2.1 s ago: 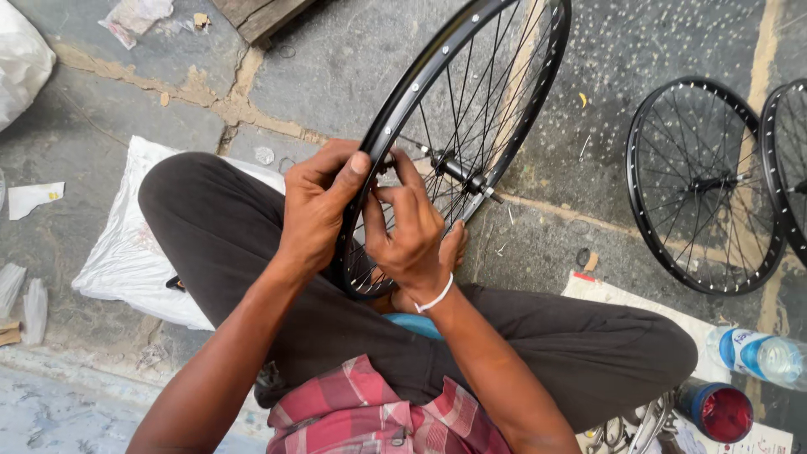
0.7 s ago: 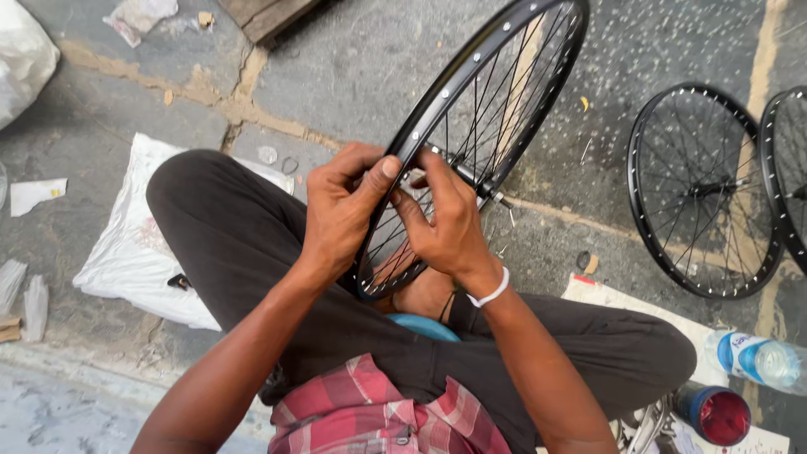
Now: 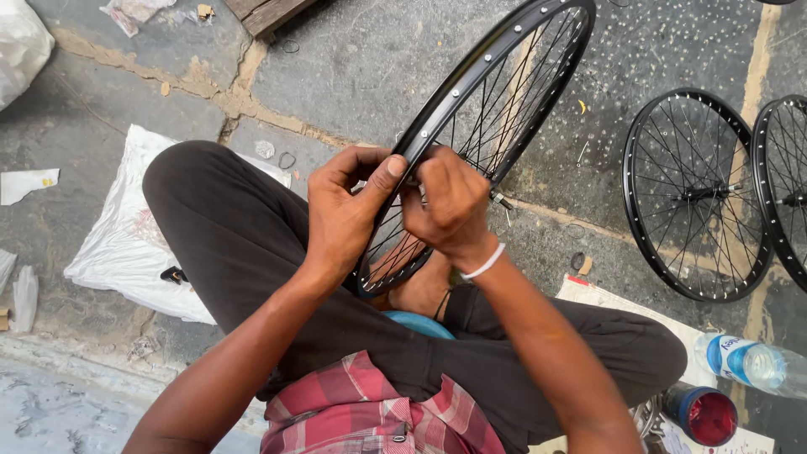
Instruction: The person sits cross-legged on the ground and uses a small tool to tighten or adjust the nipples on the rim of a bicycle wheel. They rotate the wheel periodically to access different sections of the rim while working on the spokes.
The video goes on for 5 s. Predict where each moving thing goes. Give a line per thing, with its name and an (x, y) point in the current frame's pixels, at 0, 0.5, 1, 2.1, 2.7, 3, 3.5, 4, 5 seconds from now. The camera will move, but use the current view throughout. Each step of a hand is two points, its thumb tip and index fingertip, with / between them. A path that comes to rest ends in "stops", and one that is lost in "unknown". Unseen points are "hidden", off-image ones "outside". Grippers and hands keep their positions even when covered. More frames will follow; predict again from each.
small metal spoke wrench: (416, 184) (424, 170) (432, 155) (404, 172) (409, 175) (403, 171) (393, 178) (399, 170) (410, 171)
left hand: (400, 165)/(399, 162) (402, 171)/(402, 176) (409, 101)/(391, 147) (381, 155)/(381, 162) (389, 165)/(407, 166) (368, 115)/(362, 159) (376, 159)/(374, 167) (378, 163)/(376, 174) (385, 153)/(382, 165)
right hand: (411, 169)/(423, 164) (400, 199)/(400, 168) (426, 160)/(428, 154) (400, 171)/(411, 163) (395, 178)/(417, 166) (408, 184)/(410, 175) (393, 209)/(381, 161) (381, 197)/(376, 170) (392, 173)/(413, 163)

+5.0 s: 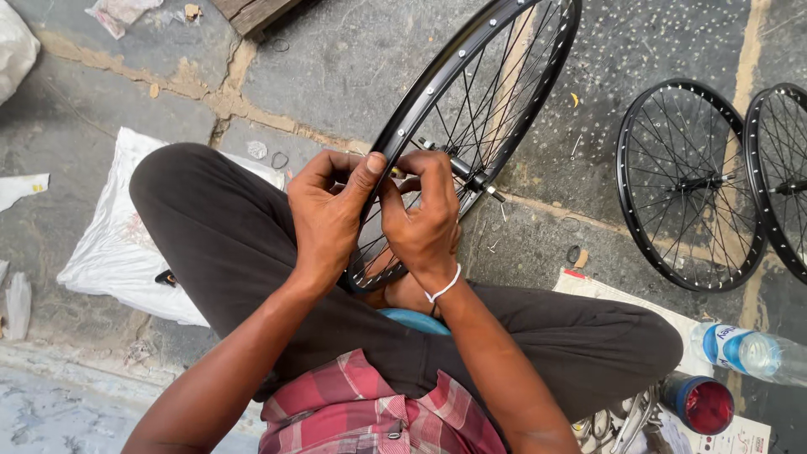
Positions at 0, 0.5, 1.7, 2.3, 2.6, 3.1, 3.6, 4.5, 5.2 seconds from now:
black spoked bicycle wheel: (464, 141) (448, 135) (457, 169) (462, 179) (453, 178) (454, 179) (448, 179) (454, 180) (459, 169)
small metal spoke wrench: (397, 173) (417, 160) (401, 183) (410, 193) (401, 199) (401, 201) (397, 192) (396, 199) (401, 186)
left hand: (371, 156)/(369, 168) (373, 130)/(355, 179) (375, 174)/(377, 176) (389, 183)/(400, 185) (381, 188)/(394, 188) (383, 191)/(393, 193) (394, 148)/(382, 181) (371, 194)/(374, 180) (384, 183)/(396, 179)
right hand: (380, 175)/(400, 165) (410, 175)/(425, 155) (393, 196)/(404, 190) (391, 202)/(409, 193) (392, 211)/(404, 200) (392, 215)/(408, 194) (395, 210)/(399, 196) (388, 212)/(395, 206) (388, 204)/(405, 187)

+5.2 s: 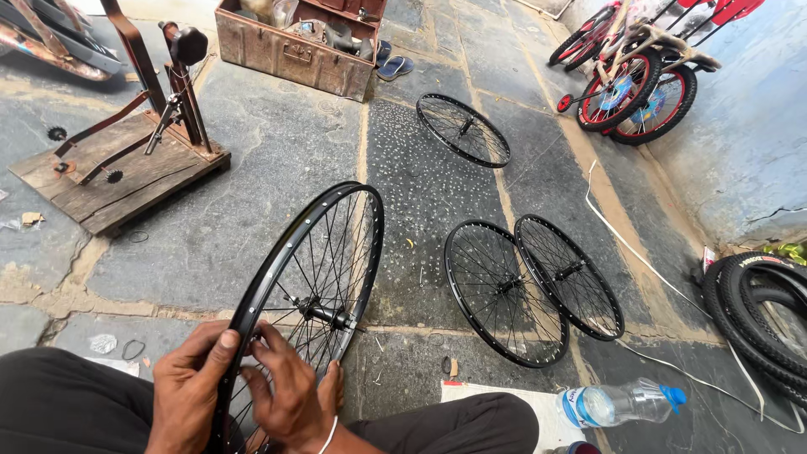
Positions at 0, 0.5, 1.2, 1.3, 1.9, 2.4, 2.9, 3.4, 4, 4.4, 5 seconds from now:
black spoked bicycle wheel: (305, 313) (310, 313) (314, 318) (310, 332) (305, 320) (304, 315) (302, 328) (294, 341) (299, 318) (315, 341) (315, 300)
small metal spoke wrench: (253, 340) hidden hidden hidden (251, 346) (251, 344) (263, 345) (267, 349) (272, 355) hidden hidden
left hand: (237, 343)/(249, 337) (241, 337)/(249, 336) (250, 343)/(254, 337) (231, 339)/(248, 338) (232, 337)/(233, 345) (228, 334)/(228, 345) (239, 354)/(253, 348) (243, 356)/(253, 362) (237, 360)/(243, 367) (276, 362)/(287, 364) (272, 368)/(247, 341)
right hand: (243, 361)/(257, 341) (254, 357)/(260, 336) (256, 370)/(266, 350) (258, 373)/(267, 359) (255, 365)/(245, 330) (270, 350)/(262, 336) (250, 364)/(268, 344) (269, 379)/(274, 349) (265, 385)/(263, 359) (280, 392)/(293, 371) (271, 372)/(249, 332)

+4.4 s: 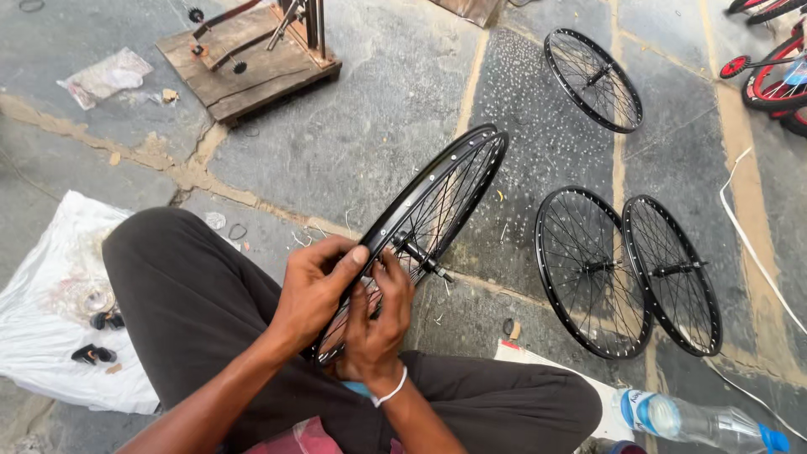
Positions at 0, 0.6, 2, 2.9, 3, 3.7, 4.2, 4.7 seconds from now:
black spoked bicycle wheel: (409, 245) (423, 203) (408, 215) (408, 216) (407, 221) (399, 223) stops
left hand: (365, 256)/(373, 259) (365, 265)/(342, 227) (382, 279)/(363, 251) (377, 276)/(358, 235) (376, 275)/(357, 235) (372, 273)/(357, 231) (377, 276)/(379, 243) (384, 271)/(381, 234)
right hand: (364, 286)/(379, 269) (363, 268)/(345, 218) (381, 266)/(386, 234) (390, 270)/(381, 237) (382, 264)/(379, 235) (374, 272)/(358, 228) (369, 270)/(395, 241) (362, 278)/(391, 248)

